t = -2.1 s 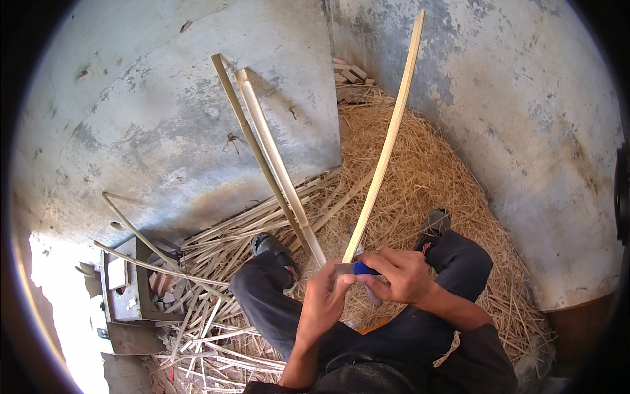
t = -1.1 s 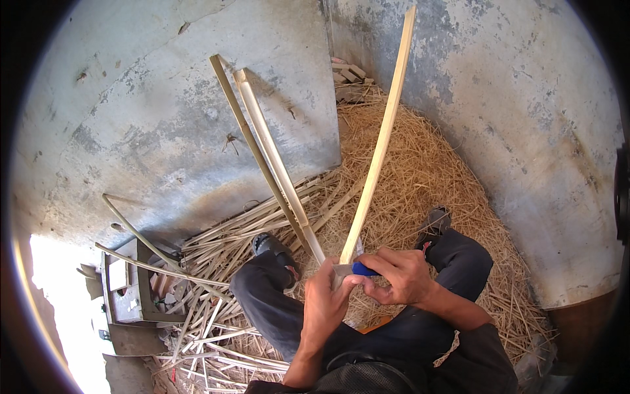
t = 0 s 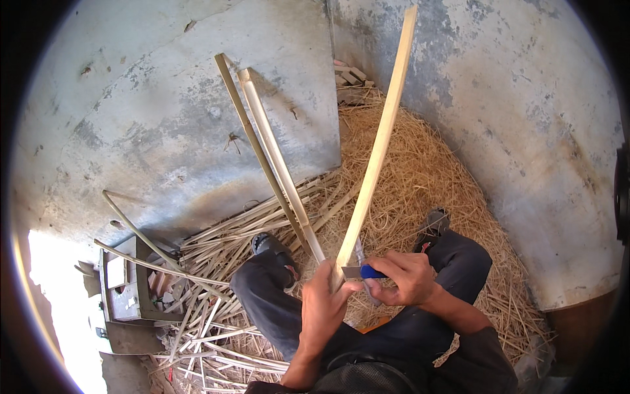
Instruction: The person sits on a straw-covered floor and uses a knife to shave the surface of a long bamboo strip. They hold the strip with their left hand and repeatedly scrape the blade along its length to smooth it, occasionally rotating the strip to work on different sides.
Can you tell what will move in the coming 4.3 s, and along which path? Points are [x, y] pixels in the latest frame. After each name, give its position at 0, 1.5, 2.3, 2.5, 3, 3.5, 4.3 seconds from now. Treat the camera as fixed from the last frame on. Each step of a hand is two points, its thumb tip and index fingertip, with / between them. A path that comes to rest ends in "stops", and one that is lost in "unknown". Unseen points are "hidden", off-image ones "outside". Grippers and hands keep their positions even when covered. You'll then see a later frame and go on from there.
long split bamboo strip: [370, 179] [365, 197] [375, 206] [378, 221] [379, 206] [378, 219] [378, 253]
blue-handled knife: [367, 272] [380, 262] [379, 248] [432, 204] [368, 273] [405, 225] [461, 138]
left hand: [364, 276]/[342, 270] [354, 275]/[334, 269] [358, 276]/[341, 273] [356, 291]/[339, 287] [361, 277]/[340, 266] [358, 282]/[339, 278] [343, 319]/[330, 316]
right hand: [367, 279]/[370, 261] [379, 267]/[382, 252] [388, 247]/[393, 235] [427, 208]/[431, 198] [364, 281]/[369, 264] [392, 244]/[399, 229] [459, 138]/[461, 134]

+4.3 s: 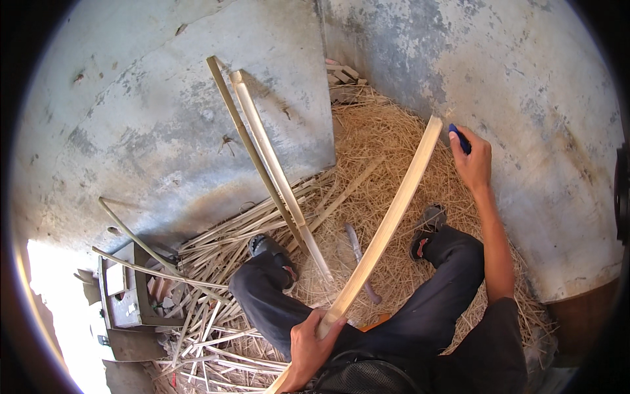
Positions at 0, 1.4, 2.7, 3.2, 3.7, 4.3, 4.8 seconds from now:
long split bamboo strip: [375, 251] [370, 196] [368, 199] [369, 201] [369, 210] [365, 220] [354, 255]
blue-handled knife: [456, 133] [360, 262] [364, 269] [363, 266] [364, 267] [380, 233] [428, 132]
left hand: [343, 318]/[329, 316] [349, 268]/[337, 261] [340, 278]/[333, 277] [344, 276]/[335, 276] [344, 283]/[333, 281] [337, 298]/[326, 297] [324, 327]/[317, 327]
right hand: [453, 133]/[455, 129] [360, 271]/[363, 255] [362, 277]/[365, 261] [362, 274]/[365, 258] [364, 273]/[369, 257] [379, 240]/[384, 225] [421, 136]/[422, 134]

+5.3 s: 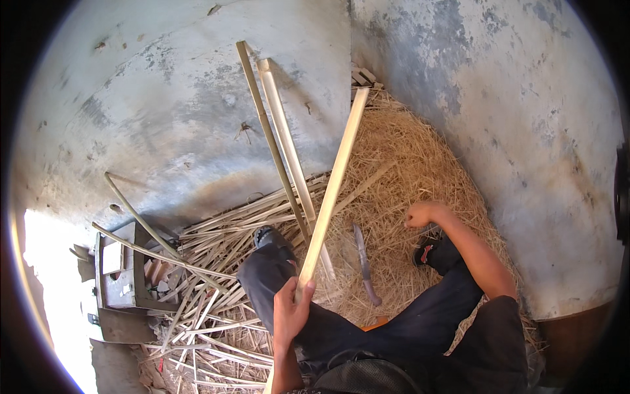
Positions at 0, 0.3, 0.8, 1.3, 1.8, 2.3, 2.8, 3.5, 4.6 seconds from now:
long split bamboo strip: [324, 219] [355, 199] [431, 227] [349, 198] [356, 192] [374, 186] [372, 188] [381, 208] [361, 224]
blue-handled knife: [407, 222] [389, 208] [358, 205] [377, 206] [428, 161] [369, 242] [369, 240] [405, 200] [418, 163]
left hand: [311, 281]/[309, 291] [339, 254]/[340, 267] [415, 251]/[403, 258] [345, 231]/[341, 239] [336, 244]/[349, 259] [370, 250]/[361, 253] [362, 242]/[356, 252] [361, 269]/[350, 275] [333, 297]/[325, 304]
right hand: [409, 223]/[418, 224] [387, 212]/[396, 211] [358, 208]/[365, 206] [377, 205]/[389, 206] [424, 169]/[423, 166] [372, 255]/[371, 235] [370, 252]/[370, 234] [404, 208]/[408, 195] [414, 168]/[415, 162]

